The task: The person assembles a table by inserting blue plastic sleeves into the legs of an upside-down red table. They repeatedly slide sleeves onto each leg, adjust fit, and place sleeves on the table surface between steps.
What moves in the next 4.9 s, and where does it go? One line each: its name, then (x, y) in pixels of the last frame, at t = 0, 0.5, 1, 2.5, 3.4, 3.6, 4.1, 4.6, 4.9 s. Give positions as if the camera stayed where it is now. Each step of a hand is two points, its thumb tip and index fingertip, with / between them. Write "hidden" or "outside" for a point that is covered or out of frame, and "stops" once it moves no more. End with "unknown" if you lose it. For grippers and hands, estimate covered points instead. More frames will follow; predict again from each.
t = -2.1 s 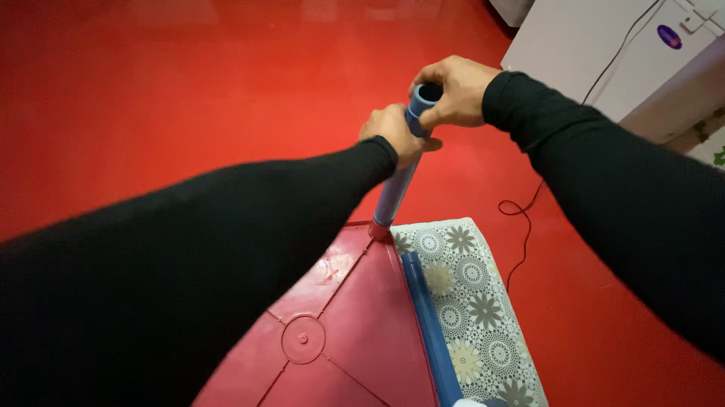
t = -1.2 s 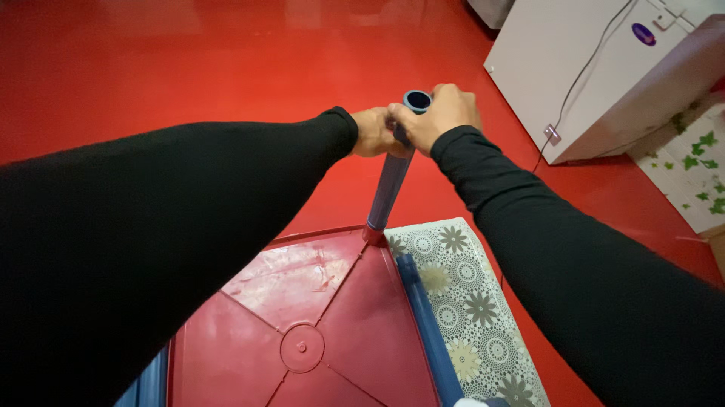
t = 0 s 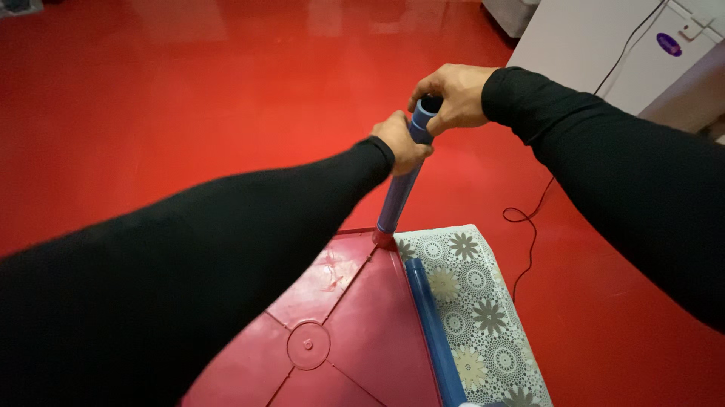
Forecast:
left hand: (432, 153)/(406, 133) (412, 160)/(416, 144) (413, 162)/(417, 137) (406, 166)/(412, 146) (439, 162)/(410, 123) (434, 164)/(408, 124) (405, 165)/(411, 151) (417, 166)/(417, 154) (440, 170)/(409, 146)
right hand: (433, 133)/(419, 105) (396, 116)/(428, 120) (401, 115)/(429, 124) (398, 120)/(430, 115) (431, 134)/(416, 121) (433, 132)/(416, 116) (397, 122)/(428, 119) (401, 129)/(424, 126) (424, 133)/(420, 122)

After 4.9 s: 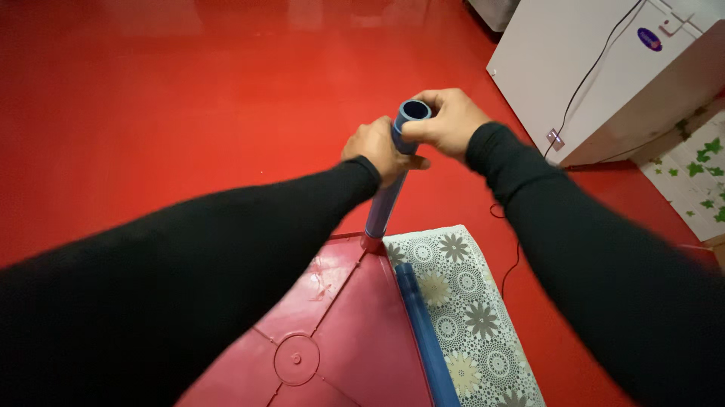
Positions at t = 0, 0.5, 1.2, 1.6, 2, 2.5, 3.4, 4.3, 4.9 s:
left hand: (425, 167)/(393, 142) (419, 170)/(397, 131) (394, 167)/(399, 150) (412, 172)/(398, 145) (427, 168)/(390, 142) (410, 170)/(397, 137) (406, 173)/(401, 150) (408, 173)/(409, 139) (388, 168)/(390, 159)
right hand: (407, 130)/(404, 118) (415, 140)/(410, 100) (388, 121)/(420, 119) (403, 128)/(414, 116) (415, 135)/(406, 118) (389, 128)/(418, 92) (392, 135)/(410, 128) (390, 140)/(414, 91) (380, 124)/(406, 121)

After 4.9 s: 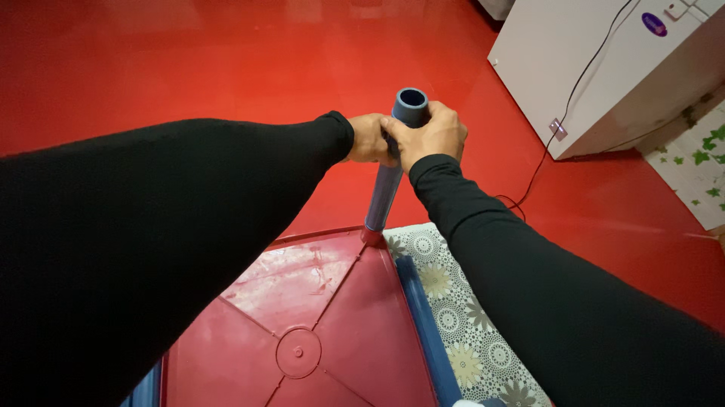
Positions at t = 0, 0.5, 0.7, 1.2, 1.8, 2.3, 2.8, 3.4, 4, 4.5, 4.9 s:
left hand: (392, 164)/(395, 155) (415, 165)/(391, 135) (421, 165)/(390, 133) (404, 169)/(407, 153) (400, 167)/(397, 158) (428, 162)/(401, 133) (394, 175)/(401, 122) (395, 166)/(403, 150) (423, 163)/(396, 141) (407, 169)/(415, 129) (393, 167)/(396, 156)
right hand: (385, 119)/(411, 116) (414, 134)/(405, 116) (420, 134)/(404, 115) (390, 104)/(439, 84) (392, 114)/(414, 110) (411, 123)/(399, 102) (400, 110)/(457, 77) (395, 117)/(418, 112) (423, 123)/(416, 101) (393, 128)/(475, 94) (396, 117)/(437, 106)

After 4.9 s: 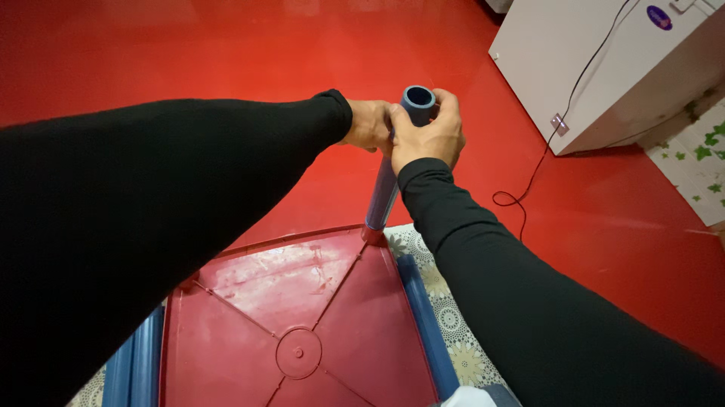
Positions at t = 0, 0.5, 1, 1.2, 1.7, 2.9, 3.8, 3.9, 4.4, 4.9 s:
blue table leg with notched end: (118, 376) (118, 376) (118, 376) (118, 376) (118, 376) (118, 376) (118, 376) (118, 376) (111, 374) (103, 379)
left hand: (391, 158)/(394, 146) (415, 157)/(392, 128) (413, 171)/(379, 119) (394, 206)/(361, 150) (365, 253)/(327, 197) (148, 360)/(80, 326) (121, 391)/(94, 366) (122, 390)/(98, 368) (140, 383)/(127, 375) (132, 385)/(116, 371)
right hand: (393, 106)/(435, 93) (413, 114)/(408, 84) (409, 146)/(449, 80) (397, 181)/(448, 121) (363, 245)/(396, 184) (152, 340)/(158, 255) (119, 381)/(121, 324) (121, 382)/(124, 328) (130, 379)/(128, 343) (121, 381)/(119, 344)

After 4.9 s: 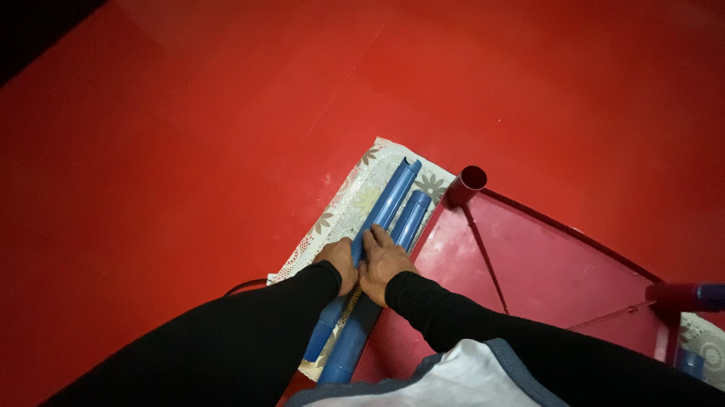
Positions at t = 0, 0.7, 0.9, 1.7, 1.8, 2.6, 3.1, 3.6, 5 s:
blue table leg with notched end: (359, 256) (471, 219) (524, 208) (610, 112) (604, 111) (579, 122) (561, 125) (563, 130) (564, 145)
left hand: (357, 267)/(347, 243) (448, 255)/(437, 211) (481, 247)/(467, 199) (578, 107)/(580, 50) (573, 106)/(574, 55) (550, 127)/(549, 75) (534, 133)/(532, 89) (539, 136)/(533, 92) (577, 132)/(541, 80)
right hand: (363, 265)/(370, 231) (489, 166)/(516, 150) (551, 124)/(566, 116) (636, 39)/(680, 0) (627, 43)/(668, 11) (591, 68)/(627, 39) (568, 86)/(602, 56) (565, 86)/(599, 56) (611, 88)/(595, 24)

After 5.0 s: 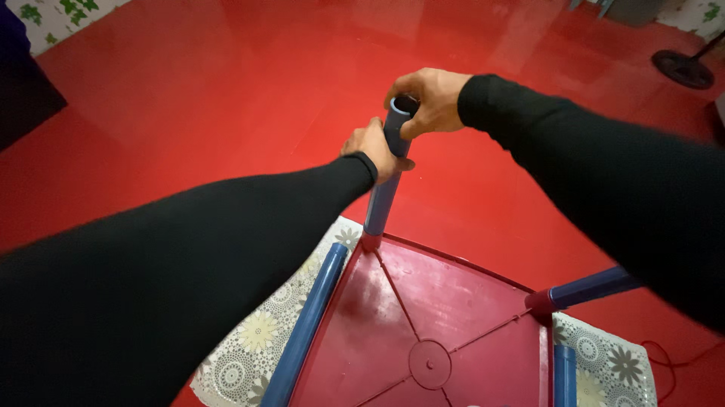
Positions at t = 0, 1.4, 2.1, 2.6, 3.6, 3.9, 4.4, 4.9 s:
left hand: (409, 170)/(381, 139) (417, 162)/(382, 128) (380, 166)/(393, 156) (380, 166)/(387, 149) (399, 172)/(407, 138) (383, 162)/(392, 155) (398, 165)/(402, 149) (421, 168)/(385, 139)
right hand: (406, 138)/(393, 102) (401, 130)/(392, 106) (375, 123)/(405, 123) (375, 125)/(401, 126) (381, 129)/(414, 93) (378, 118)/(409, 117) (385, 122)/(409, 115) (413, 134)/(401, 113)

